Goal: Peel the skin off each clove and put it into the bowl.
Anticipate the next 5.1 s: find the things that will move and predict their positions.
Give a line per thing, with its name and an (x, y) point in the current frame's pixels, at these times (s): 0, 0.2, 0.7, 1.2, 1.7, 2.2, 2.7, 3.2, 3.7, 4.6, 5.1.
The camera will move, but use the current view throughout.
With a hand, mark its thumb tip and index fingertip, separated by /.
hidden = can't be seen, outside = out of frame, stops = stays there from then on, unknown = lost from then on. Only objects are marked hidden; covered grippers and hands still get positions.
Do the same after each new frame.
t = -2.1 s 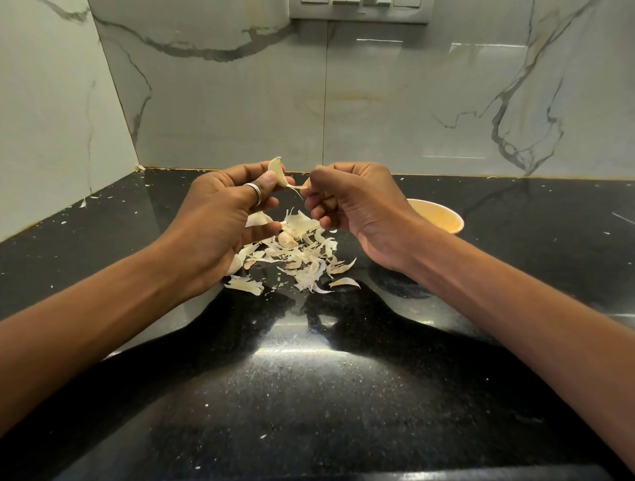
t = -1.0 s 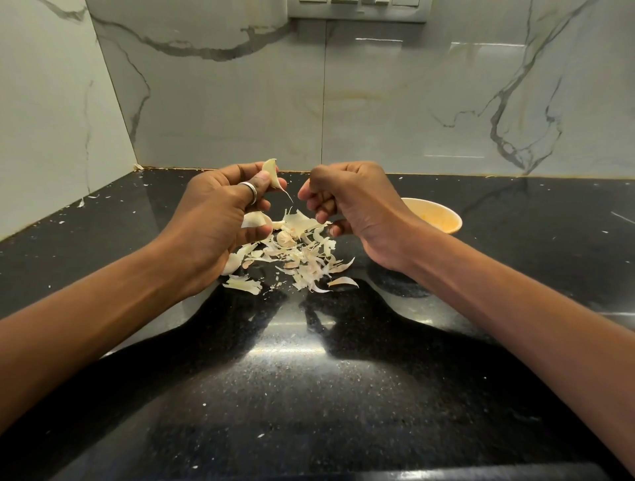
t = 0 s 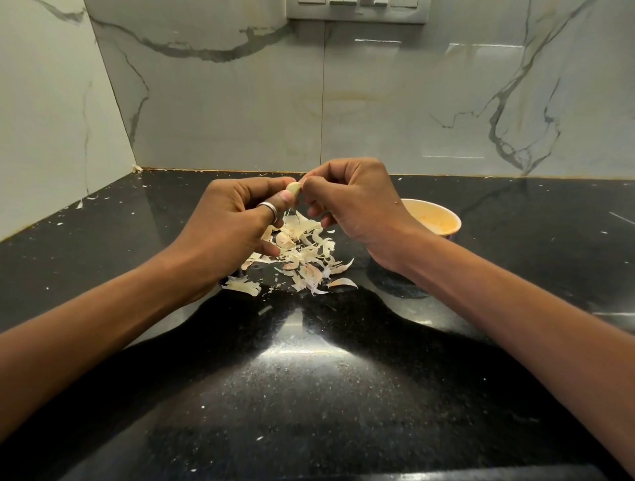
small pale garlic clove: (293, 190) (291, 191) (293, 194) (293, 195) (289, 187) (293, 198) (294, 197) (296, 197) (296, 190) (279, 180) (276, 179)
left hand: (290, 194)/(305, 177) (295, 198)/(303, 179) (294, 203)/(297, 190) (293, 207)/(297, 191) (288, 198)/(293, 183) (290, 204)/(300, 191) (292, 203)/(300, 186) (294, 204)/(306, 188) (294, 197)/(304, 185) (276, 185)/(284, 176) (271, 183)/(280, 175)
right hand: (307, 189)/(300, 197) (301, 189)/(299, 197) (305, 194)/(303, 204) (305, 195)/(305, 202) (301, 189)/(295, 198) (307, 197)/(302, 214) (296, 197)/(301, 220) (304, 196)/(308, 223) (303, 188)/(302, 213) (301, 193)/(302, 223) (305, 181)/(305, 218)

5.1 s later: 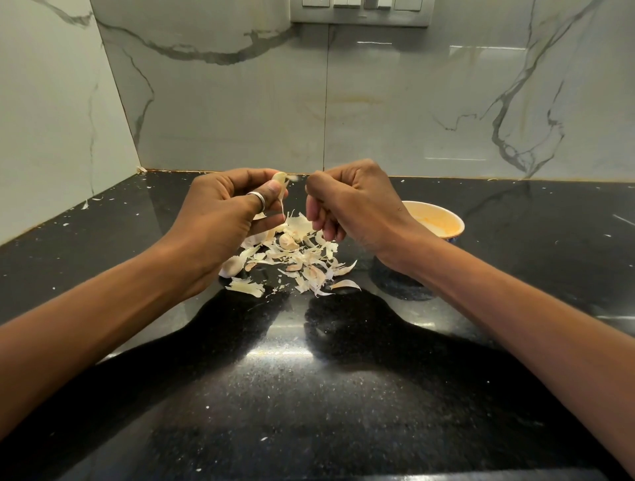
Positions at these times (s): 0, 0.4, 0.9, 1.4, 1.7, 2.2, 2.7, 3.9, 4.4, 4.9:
left hand: (276, 185)/(284, 177) (278, 186)/(286, 177) (286, 190)/(296, 180) (289, 190)/(298, 180) (286, 191)/(297, 181) (278, 189)/(286, 179) (271, 186)/(276, 175) (279, 194)/(284, 183) (281, 193)/(289, 185) (283, 195)/(291, 187)
right hand: (309, 183)/(309, 220) (309, 188)/(310, 212) (294, 190)/(296, 189) (293, 184)/(302, 190) (296, 184)/(302, 194) (298, 194)/(302, 204) (295, 201)/(299, 211) (300, 204)/(294, 206) (296, 205)/(296, 208) (301, 204)/(298, 213)

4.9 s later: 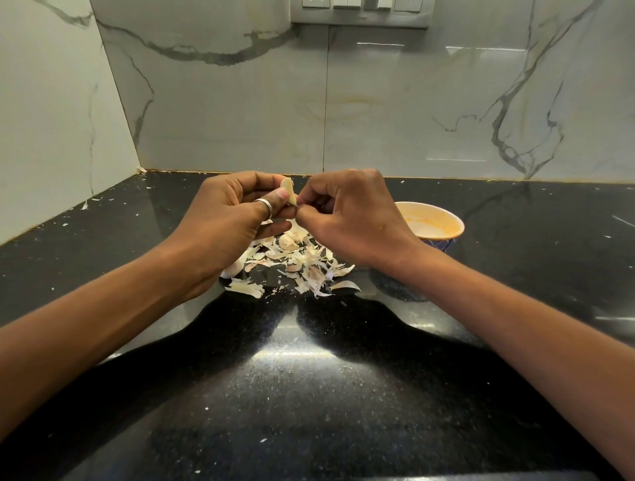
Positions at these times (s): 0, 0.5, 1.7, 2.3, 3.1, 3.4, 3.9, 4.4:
left hand: (283, 196)/(291, 188) (285, 193)/(296, 189) (286, 195)/(303, 188) (286, 194)/(304, 186) (291, 199)/(298, 189) stops
right hand: (301, 205)/(298, 214) (293, 202)/(301, 216) (303, 194)/(301, 186) (293, 192)/(305, 192) (301, 187)/(298, 196) stops

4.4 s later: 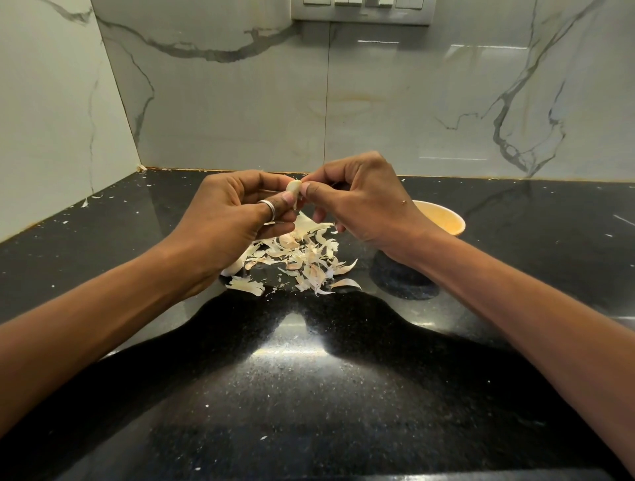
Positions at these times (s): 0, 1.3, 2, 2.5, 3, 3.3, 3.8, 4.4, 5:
left hand: (292, 198)/(297, 189) (290, 195)/(302, 188) (286, 188)/(294, 184) (282, 176)/(294, 188) (282, 170)/(290, 184) (279, 181)/(291, 186) (281, 192)/(291, 186) (277, 182)/(285, 181) (287, 181)/(290, 178)
right hand: (304, 185)/(297, 193) (307, 185)/(304, 193) (290, 200)/(291, 182) (308, 193)/(297, 189) (299, 189)/(300, 192) (299, 189)/(301, 195) (304, 186)/(304, 193) (312, 202)/(307, 200) (296, 191)/(300, 199)

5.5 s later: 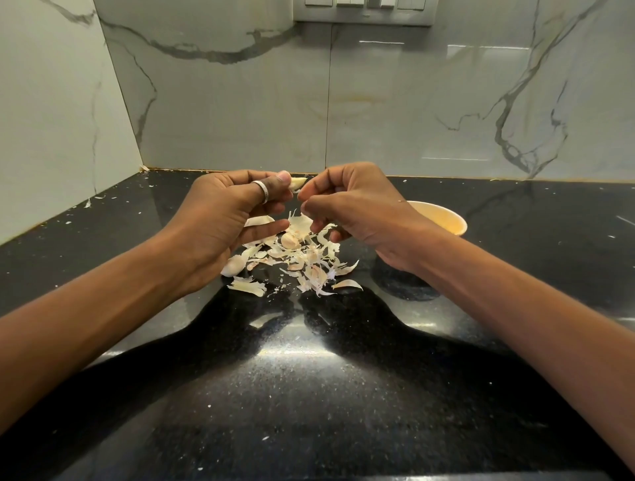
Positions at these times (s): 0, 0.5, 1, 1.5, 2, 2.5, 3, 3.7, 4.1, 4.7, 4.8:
left hand: (286, 177)/(290, 184) (280, 167)/(287, 182) (283, 167)/(293, 187) (285, 173)/(289, 181) (294, 184)/(298, 183) (294, 196)/(298, 190) (295, 197)/(299, 189) (288, 188)/(300, 193) (290, 192)/(295, 190) stops
right hand: (305, 207)/(303, 208) (295, 201)/(300, 172) (293, 200)/(302, 186) (296, 198)/(298, 188) (301, 185)/(304, 181) (305, 185)/(306, 186) (316, 191)/(315, 188) (300, 193)/(297, 179) (300, 191)/(295, 186) stops

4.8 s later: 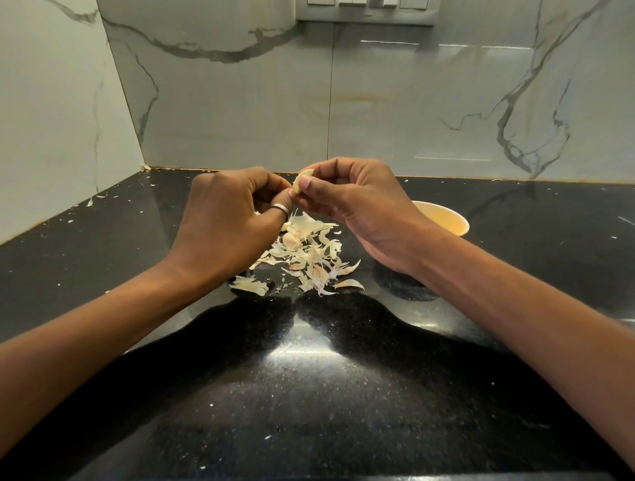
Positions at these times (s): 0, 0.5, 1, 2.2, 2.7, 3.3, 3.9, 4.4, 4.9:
small pale garlic clove: (302, 180) (298, 186) (298, 183) (297, 193) (296, 195) (297, 197) (297, 190) (301, 190) (297, 196)
left hand: (294, 187)/(294, 185) (282, 186)/(285, 191) (294, 184)/(293, 182) (277, 174)/(255, 180) (299, 191)/(294, 183) (299, 191)/(295, 187) (282, 181)/(284, 182) (289, 191)/(291, 192) (287, 200)/(284, 206)
right hand: (304, 189)/(301, 186) (301, 193)/(295, 192) (299, 196)/(296, 192) (301, 202)/(297, 195) (297, 201)/(293, 196) (294, 205)/(287, 195) (299, 201)/(293, 184) (301, 197)/(296, 179) (297, 200)/(289, 184)

